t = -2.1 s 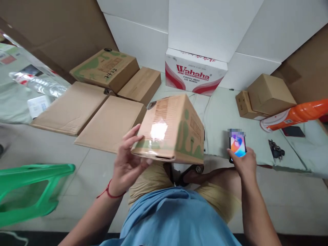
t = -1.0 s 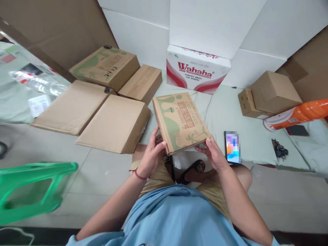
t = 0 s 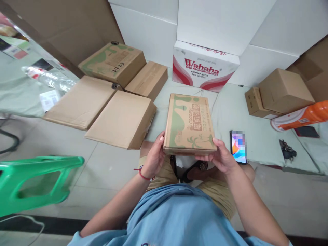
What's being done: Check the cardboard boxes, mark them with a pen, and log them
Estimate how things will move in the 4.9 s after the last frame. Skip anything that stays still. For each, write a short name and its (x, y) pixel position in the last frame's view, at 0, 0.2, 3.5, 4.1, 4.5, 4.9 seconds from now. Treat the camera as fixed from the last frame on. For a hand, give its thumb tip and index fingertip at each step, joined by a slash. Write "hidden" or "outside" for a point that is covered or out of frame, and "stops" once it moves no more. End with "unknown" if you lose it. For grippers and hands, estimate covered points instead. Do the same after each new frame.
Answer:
green-printed coconut cardboard box: (190, 124) (189, 111) (177, 90) stops
plain cardboard box with a damaged corner: (285, 92) (285, 92) (194, 142) (220, 148) (212, 148) (202, 154)
left hand: (164, 135)/(171, 131) (164, 137)/(167, 133) (162, 147)/(176, 143) (198, 180)/(196, 150) (189, 169)/(185, 148) (176, 147)/(181, 147)
right hand: (210, 137)/(199, 137) (207, 120)/(198, 121) (212, 158)/(208, 157) (229, 169)/(224, 157) (227, 180)/(224, 157) (213, 184)/(213, 165)

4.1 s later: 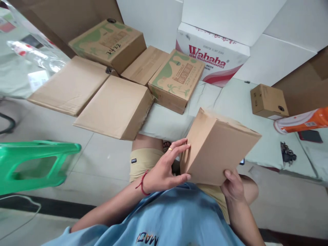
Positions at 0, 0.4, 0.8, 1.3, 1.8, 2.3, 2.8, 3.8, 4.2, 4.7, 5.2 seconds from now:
plain cardboard box with a damaged corner: (218, 147) (210, 146) (199, 153) (193, 148) (200, 131) (211, 140) (214, 146) (207, 151) (188, 169) (188, 156) (180, 149)
left hand: (191, 178)/(192, 146) (183, 166)/(181, 144) (172, 142)/(177, 142) (178, 149)/(180, 144) unknown
right hand: (226, 169)/(221, 156) (222, 180)/(221, 156) (207, 183)/(209, 163) (190, 175)/(192, 153) (211, 170)/(220, 148) (252, 167)/(223, 164) (239, 168)/(230, 174) (237, 169)/(227, 165) (196, 198)/(205, 163) (182, 181)/(174, 167) (196, 169)/(190, 164)

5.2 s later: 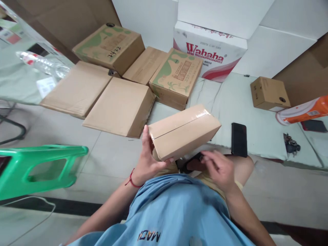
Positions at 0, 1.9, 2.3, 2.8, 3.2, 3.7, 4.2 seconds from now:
plain cardboard box with a damaged corner: (183, 133) (208, 134) (203, 142) (197, 139) stops
black and translucent pen: hidden hidden (271, 140) (267, 126) (248, 129) (250, 131) (252, 130)
left hand: (175, 159)/(145, 125) (196, 168)/(178, 114) (197, 165)/(193, 141) (193, 159)/(182, 135) (190, 157)/(182, 136) (190, 157)/(182, 138) (186, 153)/(181, 138)

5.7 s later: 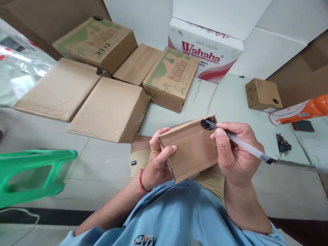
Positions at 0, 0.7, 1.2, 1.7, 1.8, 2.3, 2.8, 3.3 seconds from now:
plain cardboard box with a damaged corner: (191, 148) (194, 147) (175, 143) (201, 129) (200, 127) (204, 130) (191, 132) (188, 124)
black smartphone: (238, 141) (238, 141) (238, 141) (241, 138) (239, 139) (259, 147) hidden (273, 140)
black and translucent pen: (241, 142) (272, 150) (215, 137) hidden hidden hidden hidden hidden
left hand: (185, 162)/(178, 148) (185, 162)/(177, 148) (179, 172)/(159, 144) (198, 153)/(190, 125) (198, 150)/(191, 123) (198, 151)/(191, 125) (194, 149)/(192, 128) (189, 151)/(175, 120)
right hand: (218, 131)/(215, 127) (251, 132)/(254, 126) (218, 138)/(215, 130) (226, 141)/(239, 142) (226, 139)/(239, 141) (238, 143)/(253, 144) (213, 142)/(246, 130) (232, 137)/(261, 131)

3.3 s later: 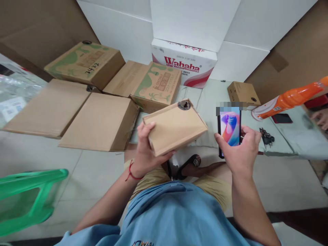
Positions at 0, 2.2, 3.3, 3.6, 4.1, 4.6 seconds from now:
plain cardboard box with a damaged corner: (175, 127) (143, 129) stops
small brown box with a white label: (244, 95) (244, 95) hidden hidden (220, 95) (191, 108)
black smartphone: (229, 130) (221, 140) stops
left hand: (177, 152)/(159, 125) (160, 160)/(161, 164) (188, 141)/(189, 144) (188, 141)/(189, 145) (188, 141)/(189, 143) (185, 148)/(186, 145)
right hand: (213, 134)/(237, 126) (160, 138)/(161, 133) unknown

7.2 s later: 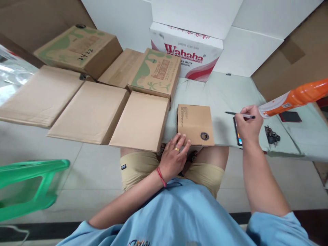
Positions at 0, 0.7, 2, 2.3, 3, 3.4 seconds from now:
small brown box with a white label: (195, 125) (201, 127) (200, 141) (206, 142) (207, 143) (214, 137)
black and translucent pen: (240, 114) (226, 131) (245, 147) (258, 154) (251, 151) (255, 148)
left hand: (183, 152)/(192, 142) (193, 165)/(197, 151) (191, 159)/(191, 148) (186, 155)/(191, 151) (179, 144)/(183, 136) (188, 149)/(185, 139)
right hand: (236, 113)/(239, 112) (219, 135)/(219, 133) (234, 150)/(238, 144) (242, 160)/(248, 151) (237, 158)/(243, 147) (241, 143)/(247, 144)

